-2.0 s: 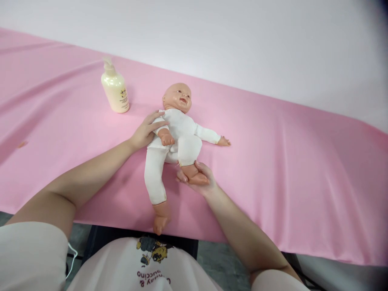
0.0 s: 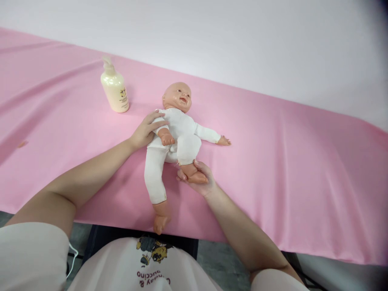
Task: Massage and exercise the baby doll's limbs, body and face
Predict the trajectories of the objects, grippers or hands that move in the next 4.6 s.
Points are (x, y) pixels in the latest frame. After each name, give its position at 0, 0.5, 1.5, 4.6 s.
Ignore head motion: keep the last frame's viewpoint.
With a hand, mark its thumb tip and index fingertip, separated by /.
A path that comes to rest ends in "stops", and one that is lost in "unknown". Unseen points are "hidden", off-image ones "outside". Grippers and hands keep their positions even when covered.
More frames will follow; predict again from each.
left hand: (160, 130)/(167, 124) (159, 130)/(167, 123) (160, 130)/(167, 124) (148, 113)/(144, 107)
right hand: (191, 160)/(182, 164) (192, 160)/(181, 164) (192, 160)/(183, 165) (204, 213)/(167, 202)

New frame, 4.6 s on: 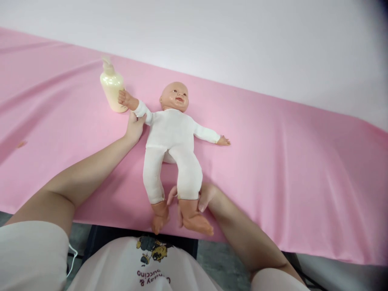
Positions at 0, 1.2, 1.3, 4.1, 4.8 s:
baby doll with white cloth body: (173, 136) (169, 134) (169, 134) (176, 144) (177, 133)
left hand: (147, 113)/(144, 107) (146, 114)/(140, 110) (143, 113)/(138, 109) (153, 172)/(166, 180) (169, 146)/(178, 164)
right hand: (202, 212)/(166, 202) (193, 188)/(170, 182) (194, 188)/(170, 184) unknown

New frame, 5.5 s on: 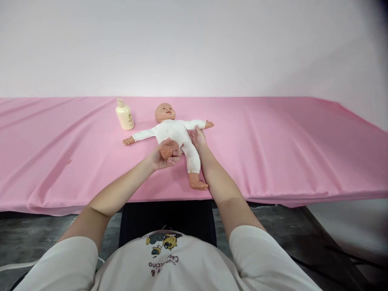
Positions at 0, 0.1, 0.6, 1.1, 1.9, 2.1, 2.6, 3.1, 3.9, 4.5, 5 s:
left hand: (172, 139)/(181, 146) (175, 144)/(179, 148) (170, 139)/(176, 143) (167, 176)/(177, 176) (164, 136)/(171, 142) (165, 137)/(171, 143) (164, 177)/(176, 179) (167, 140)/(174, 147) (165, 174)/(176, 178) (165, 138)/(174, 145) (163, 176)/(174, 178)
right hand: (196, 125)/(197, 122) (196, 125)/(198, 122) (183, 131)/(181, 127) (193, 126)/(195, 123) (182, 131)/(182, 125) (181, 133)/(181, 126) (195, 127)/(196, 125) (185, 132)/(184, 125) (198, 126)/(197, 128) (185, 135)/(183, 128) (195, 129)/(197, 127)

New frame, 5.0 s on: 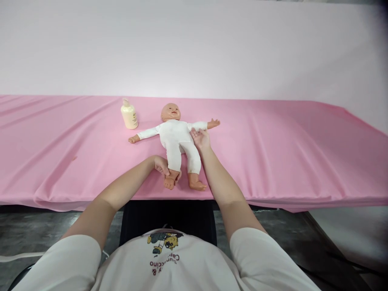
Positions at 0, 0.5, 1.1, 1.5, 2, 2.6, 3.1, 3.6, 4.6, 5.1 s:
left hand: (167, 174)/(177, 178) (171, 141)/(178, 151) (163, 175)/(172, 179) (166, 156)/(173, 163) (172, 147)/(177, 154) (171, 161)/(174, 166) (170, 141)/(178, 148) (166, 164)/(175, 169) (161, 144)/(161, 152) (177, 117)/(176, 119)
right hand: (198, 130)/(201, 128) (190, 133)/(190, 127) (196, 132)/(200, 127) (194, 133)/(197, 123) (188, 135)/(188, 126) (202, 132)/(204, 131) (187, 135)/(184, 127) (198, 127)/(202, 121) (211, 124)/(216, 118) (199, 127)/(214, 115)

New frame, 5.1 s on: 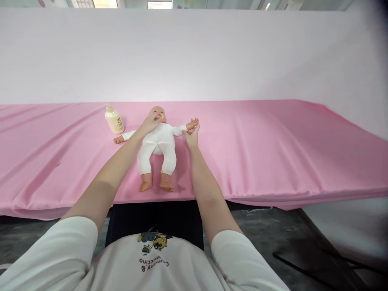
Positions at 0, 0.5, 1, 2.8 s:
left hand: (161, 121)/(160, 122) (192, 128)/(187, 129) (188, 126)/(186, 128) (186, 126)/(188, 128)
right hand: (182, 129)/(197, 118) (182, 130)/(190, 119) (206, 132)/(219, 129) (190, 128)/(190, 125)

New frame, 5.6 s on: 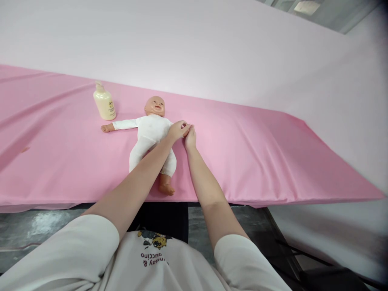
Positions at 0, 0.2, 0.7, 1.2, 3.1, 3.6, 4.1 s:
left hand: (189, 125)/(188, 128) (188, 126)/(188, 128) (186, 125)/(187, 127) (188, 123)/(186, 127) (188, 133)/(188, 129) (185, 139)/(186, 133) (141, 131)/(143, 127)
right hand: (193, 123)/(183, 125) (191, 123)/(185, 125) (190, 124)/(189, 126) (191, 123)/(186, 128) (195, 124)/(189, 124) (188, 126)/(192, 126) (194, 127)/(201, 126)

